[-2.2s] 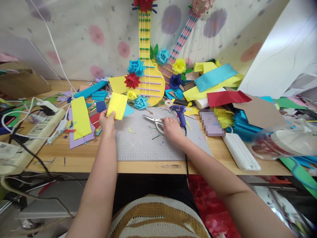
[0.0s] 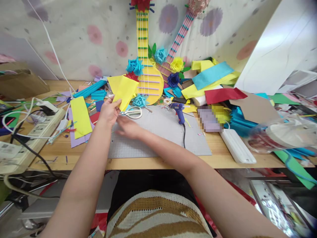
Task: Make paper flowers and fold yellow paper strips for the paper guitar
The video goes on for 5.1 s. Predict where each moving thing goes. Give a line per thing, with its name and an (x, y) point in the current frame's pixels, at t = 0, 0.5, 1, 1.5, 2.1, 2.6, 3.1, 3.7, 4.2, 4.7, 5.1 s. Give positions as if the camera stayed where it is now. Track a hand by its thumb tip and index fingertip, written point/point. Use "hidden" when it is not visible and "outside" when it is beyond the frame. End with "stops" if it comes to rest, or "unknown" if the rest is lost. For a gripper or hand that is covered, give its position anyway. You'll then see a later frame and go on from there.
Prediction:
stack of yellow paper rectangles: (123, 91) (150, 112) (144, 116) (147, 118) (146, 119) (146, 119) (146, 118) (145, 118) (145, 116) stops
left hand: (122, 100)/(118, 93) (146, 115)/(143, 111) (139, 118)/(137, 114) (140, 119)/(140, 115) (140, 120)/(139, 115) (140, 119)/(139, 115) (139, 119)/(139, 115) (139, 119)/(138, 114) (139, 118)/(137, 113) stops
right hand: (115, 132)/(111, 120) (155, 120)/(152, 114) (224, 126)/(218, 120) (224, 126)/(220, 119) (224, 125)/(218, 120) (224, 125)/(219, 121) (224, 125)/(219, 121) (223, 124)/(217, 121) (218, 130)/(210, 127) (223, 127)/(216, 122) (223, 129)/(217, 122)

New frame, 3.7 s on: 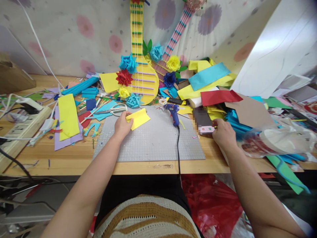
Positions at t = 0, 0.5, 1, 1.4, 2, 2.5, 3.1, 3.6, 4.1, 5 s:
left hand: (132, 120)/(131, 115) (132, 119)/(130, 114) (130, 119)/(129, 113) (129, 119)/(128, 113) (130, 118)/(128, 113) (131, 118)/(129, 113) (131, 118)/(129, 113) (133, 118)/(131, 113) (134, 119)/(133, 114) (129, 112)/(130, 115)
right hand: (218, 128)/(212, 124) (213, 134)/(205, 130) (217, 131)/(211, 125) (218, 132)/(212, 126) (214, 129)/(208, 123) (214, 127)/(208, 120) (215, 127)/(209, 120) (212, 132)/(204, 128) (184, 134)/(180, 137) (143, 122)/(144, 122)

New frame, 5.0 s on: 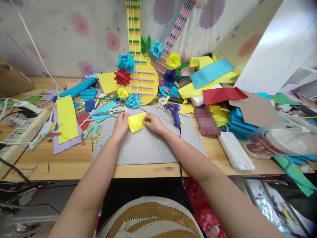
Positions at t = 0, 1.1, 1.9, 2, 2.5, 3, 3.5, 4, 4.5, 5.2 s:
stack of yellow paper rectangles: (137, 122) (120, 116) stops
single yellow paper sheet: hidden (144, 126) (148, 124) stops
left hand: (128, 113)/(129, 116) (134, 117)/(137, 118) (142, 128)/(142, 120) (142, 126)/(141, 119) (141, 124)/(137, 116) (140, 124)/(138, 118) (146, 124)/(146, 125) (150, 126)/(145, 124) (138, 127)/(144, 124) (142, 125)/(144, 118)
right hand: (143, 123)/(144, 123) (149, 128)/(151, 126) (156, 125)/(154, 120) (156, 124)/(155, 119) (156, 122)/(156, 118) (156, 122)/(157, 118) (156, 122)/(155, 121) (155, 124)/(156, 121) (162, 123)/(157, 120) (162, 122)/(157, 116)

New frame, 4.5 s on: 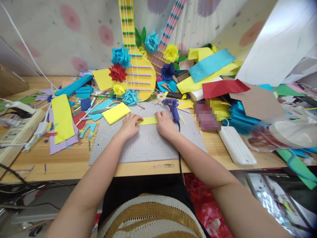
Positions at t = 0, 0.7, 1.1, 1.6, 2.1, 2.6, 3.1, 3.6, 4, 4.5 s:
single yellow paper sheet: (148, 121) (146, 122) (145, 124) (145, 124) (145, 123) (145, 123) (144, 125) (146, 118) stops
left hand: (136, 125)/(142, 121) (140, 123)/(142, 115) (142, 125)/(143, 117) (141, 120)/(141, 118) (143, 121)/(143, 120) (143, 123)/(142, 121) (141, 122)/(142, 119) (139, 119)/(139, 116) (136, 119)/(138, 119) (140, 126)/(142, 121)
right hand: (160, 120)/(155, 116) (160, 118)/(155, 113) (150, 125)/(148, 120) (150, 120)/(148, 122) (153, 119)/(150, 121) (153, 120)/(149, 122) (149, 121)/(144, 121) (152, 119)/(148, 121) (148, 126)/(142, 129) (146, 125)/(143, 121)

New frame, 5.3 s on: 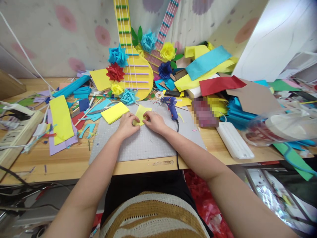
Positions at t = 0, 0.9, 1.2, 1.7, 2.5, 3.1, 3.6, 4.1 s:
right hand: (144, 121)/(143, 118) (144, 120)/(143, 118) (144, 119)/(144, 119) (148, 120)/(145, 118) (147, 120)/(146, 117) (148, 122)/(144, 122) stops

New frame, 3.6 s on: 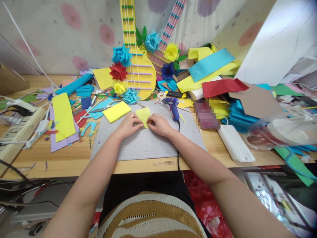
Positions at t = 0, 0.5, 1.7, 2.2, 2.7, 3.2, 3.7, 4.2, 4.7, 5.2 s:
left hand: (143, 125)/(143, 125) (144, 123)/(142, 123) (144, 123)/(143, 122) (144, 125)/(142, 123) (147, 128)/(142, 123) (140, 123)/(142, 122) (133, 121)/(142, 114) (134, 121)/(139, 114) (139, 123)/(143, 116) (129, 118)/(134, 110)
right hand: (149, 124)/(147, 124) (148, 125)/(147, 123) (147, 125)/(147, 123) (147, 126)/(147, 123) (151, 122)/(147, 123) (145, 125)/(147, 123) (144, 128)/(143, 123) (153, 123)/(146, 117) (153, 123)/(147, 119) (142, 130)/(141, 126)

